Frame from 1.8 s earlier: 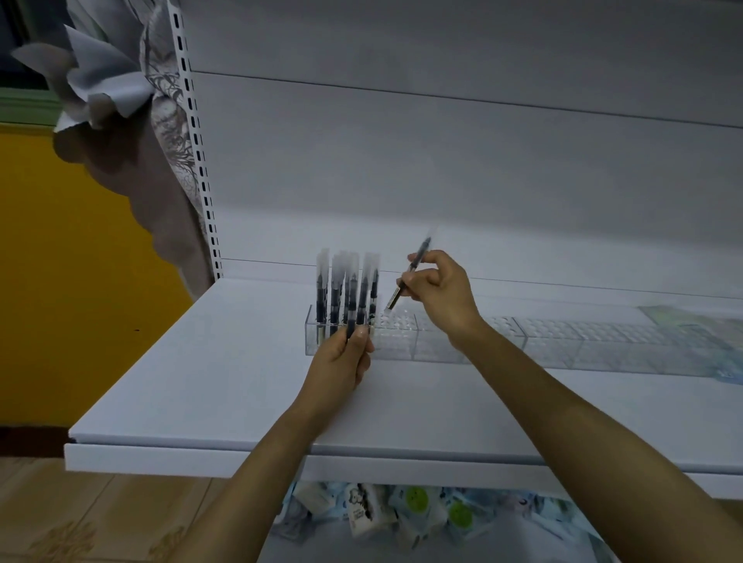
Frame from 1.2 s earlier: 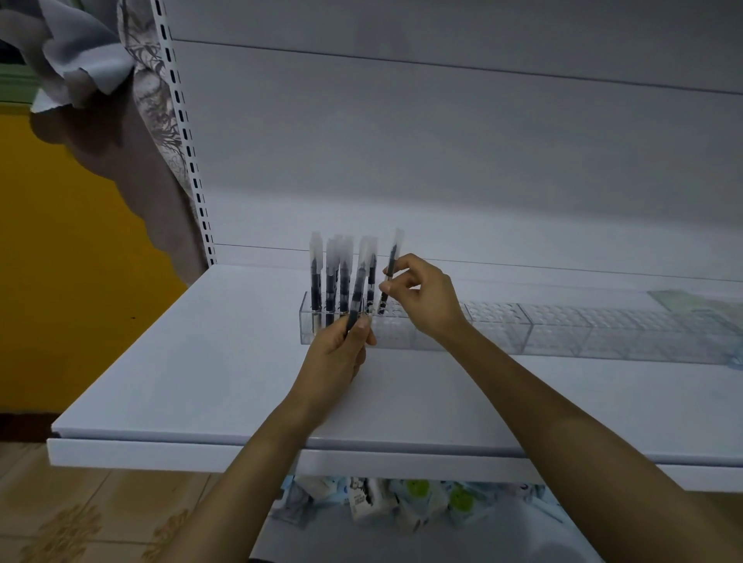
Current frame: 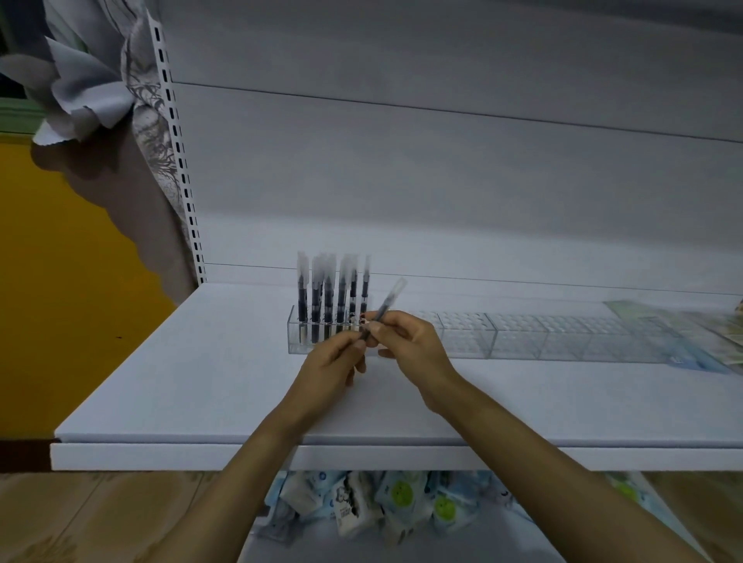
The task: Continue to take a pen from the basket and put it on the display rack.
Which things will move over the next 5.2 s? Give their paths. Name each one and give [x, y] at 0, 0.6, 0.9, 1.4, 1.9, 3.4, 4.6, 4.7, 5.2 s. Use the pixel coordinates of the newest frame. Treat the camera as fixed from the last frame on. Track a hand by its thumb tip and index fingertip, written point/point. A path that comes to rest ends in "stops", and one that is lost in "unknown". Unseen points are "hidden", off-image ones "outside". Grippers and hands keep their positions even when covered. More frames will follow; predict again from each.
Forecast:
black pen with clear cap: [383, 309] [393, 271] [385, 283] [379, 293] stops
left hand: [361, 339]/[378, 348] [309, 328]/[263, 307] [325, 331]/[282, 307] [324, 332]/[286, 307] [309, 333]/[277, 305] outside outside outside outside
right hand: [372, 325]/[365, 320] [384, 273]/[389, 267] [373, 288]/[379, 283] [363, 307]/[384, 305] [393, 327]/[405, 302] outside outside outside outside

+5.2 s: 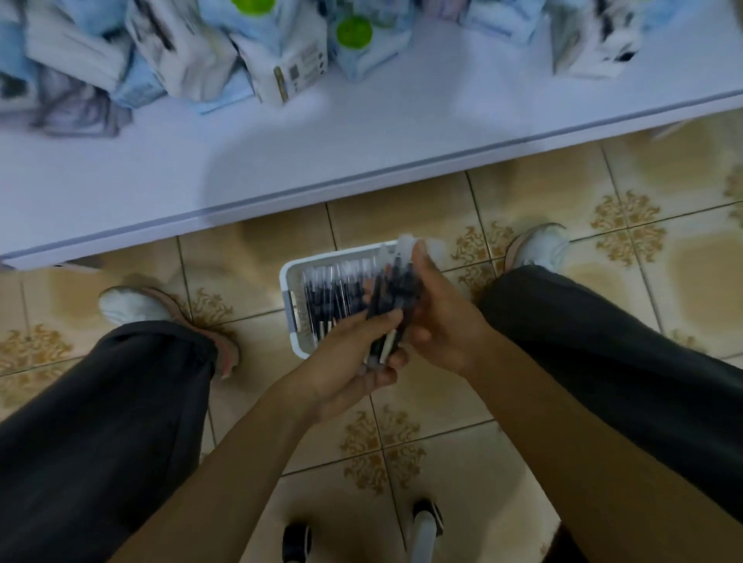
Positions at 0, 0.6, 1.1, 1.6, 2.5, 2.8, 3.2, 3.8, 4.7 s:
bunch of black pens: [391, 302] [360, 289] hidden hidden hidden hidden hidden hidden hidden
left hand: [406, 312]/[421, 317] [410, 295]/[439, 325] unknown
right hand: [412, 247]/[368, 277] [338, 124]/[319, 121] unknown

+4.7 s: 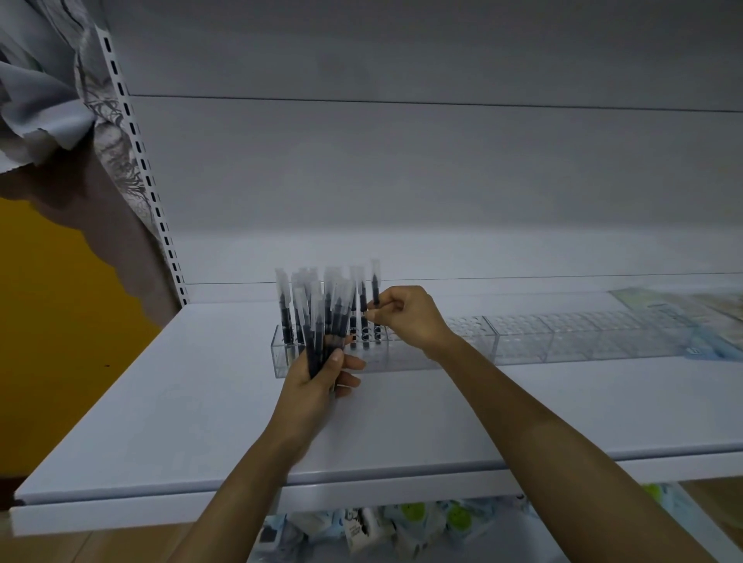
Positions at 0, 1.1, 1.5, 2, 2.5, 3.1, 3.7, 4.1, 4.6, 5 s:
bunch of black pens: [322, 326] [331, 338] [327, 338] [307, 326] [305, 333] [305, 332] [317, 336] [309, 334] stops
black pen with clear cap: hidden [372, 334] [376, 328] [353, 284] [348, 309] [352, 305] hidden hidden hidden hidden
black pen with clear cap: hidden hidden hidden hidden hidden hidden [361, 319] [385, 284] [360, 305] [365, 307]
left hand: [338, 348]/[352, 341] [353, 352]/[367, 356] [347, 350]/[359, 356] [322, 342]/[337, 353] [322, 341]/[336, 360] [324, 340]/[336, 360] [339, 347]/[351, 371] [325, 341]/[347, 351] stops
right hand: [367, 314]/[374, 312] [366, 344]/[366, 354] [366, 340]/[362, 334] [350, 287]/[360, 279] [341, 306]/[348, 301] [337, 318]/[349, 312] [359, 324]/[355, 331] [389, 274]/[401, 260] [356, 305]/[363, 301] [357, 312]/[361, 306]

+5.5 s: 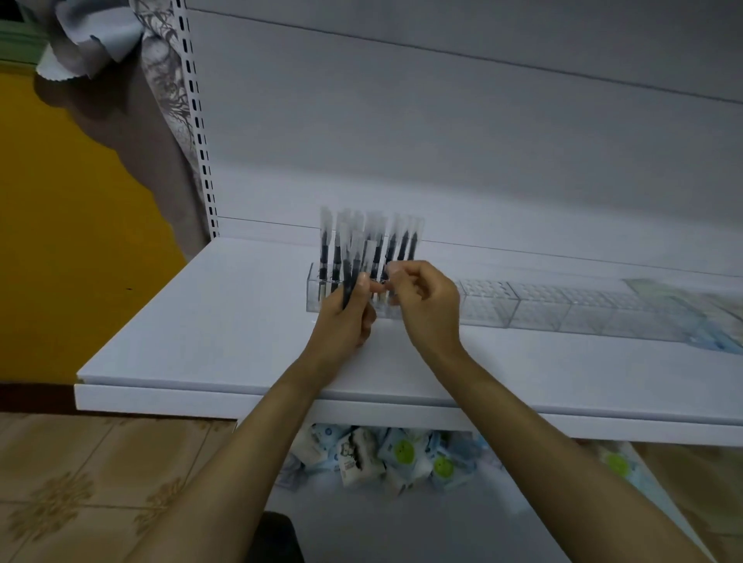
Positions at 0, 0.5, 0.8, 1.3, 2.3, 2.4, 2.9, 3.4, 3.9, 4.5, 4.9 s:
bunch of black pens: [352, 270] [364, 274] [362, 273] [361, 271] [359, 284] [361, 283] [394, 272] [402, 274] [389, 271] hidden hidden
black pen with clear cap: hidden [400, 273] [442, 255] [416, 236] [413, 257] [415, 252] hidden hidden hidden hidden hidden
black pen with clear cap: hidden hidden hidden hidden hidden hidden hidden [410, 269] [415, 271] [426, 238] [412, 259]
black pen with clear cap: hidden hidden hidden hidden hidden hidden hidden hidden hidden [354, 278] [383, 270]
left hand: [364, 272]/[389, 295] [380, 284]/[393, 311] [369, 278]/[396, 300] [364, 274]/[390, 305] [349, 268]/[391, 303] [341, 265]/[389, 311] [384, 292]/[402, 301] [390, 307]/[402, 303] [387, 302]/[396, 299] [387, 300]/[390, 294] [383, 285]/[398, 291]
right hand: [393, 268]/[389, 268] [400, 278]/[390, 278] [444, 250]/[434, 253] [417, 236]/[422, 232] [413, 269]/[414, 255] [397, 278]/[397, 260] [389, 277]/[396, 281] [414, 266]/[396, 254] [408, 278]/[402, 273] [425, 239]/[433, 232] [411, 267]/[419, 261]

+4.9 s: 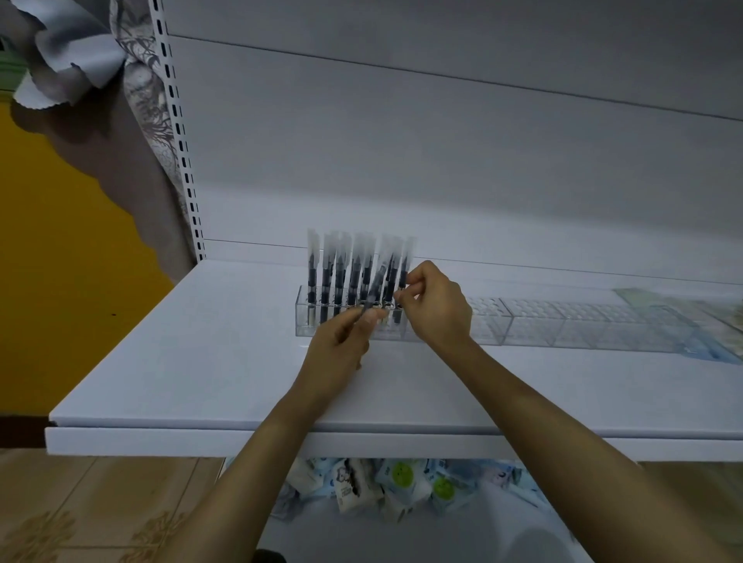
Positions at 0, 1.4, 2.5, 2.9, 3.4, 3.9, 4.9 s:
black pen with clear cap: [373, 293] [423, 254] [375, 283] [373, 283] hidden hidden hidden
left hand: [372, 309]/[389, 313] [308, 307]/[264, 284] [317, 311]/[292, 289] [315, 312]/[288, 291] [364, 316]/[361, 311] outside/[420, 518] outside
right hand: [402, 287]/[410, 280] [420, 259]/[419, 259] [366, 286]/[370, 289] [363, 289]/[373, 294] [426, 334]/[442, 319] outside/[536, 537] outside

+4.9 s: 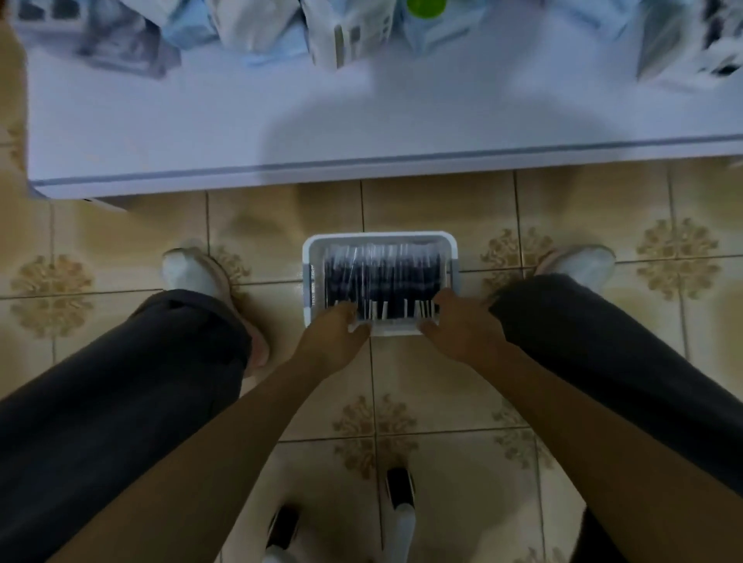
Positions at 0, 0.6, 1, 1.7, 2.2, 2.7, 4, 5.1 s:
bunch of black pens: hidden [389, 276] [390, 277] [376, 275] [384, 280] [267, 218] hidden hidden
left hand: [368, 322]/[369, 318] [408, 306]/[388, 303] [406, 298]/[395, 305] [386, 291]/[385, 311] [394, 293]/[398, 315] [148, 232]/[285, 246] unknown
right hand: [418, 315]/[435, 302] [418, 298]/[424, 305] [409, 287]/[413, 304] [407, 289]/[409, 310] [400, 271]/[387, 298] [226, 79]/[171, 89] unknown

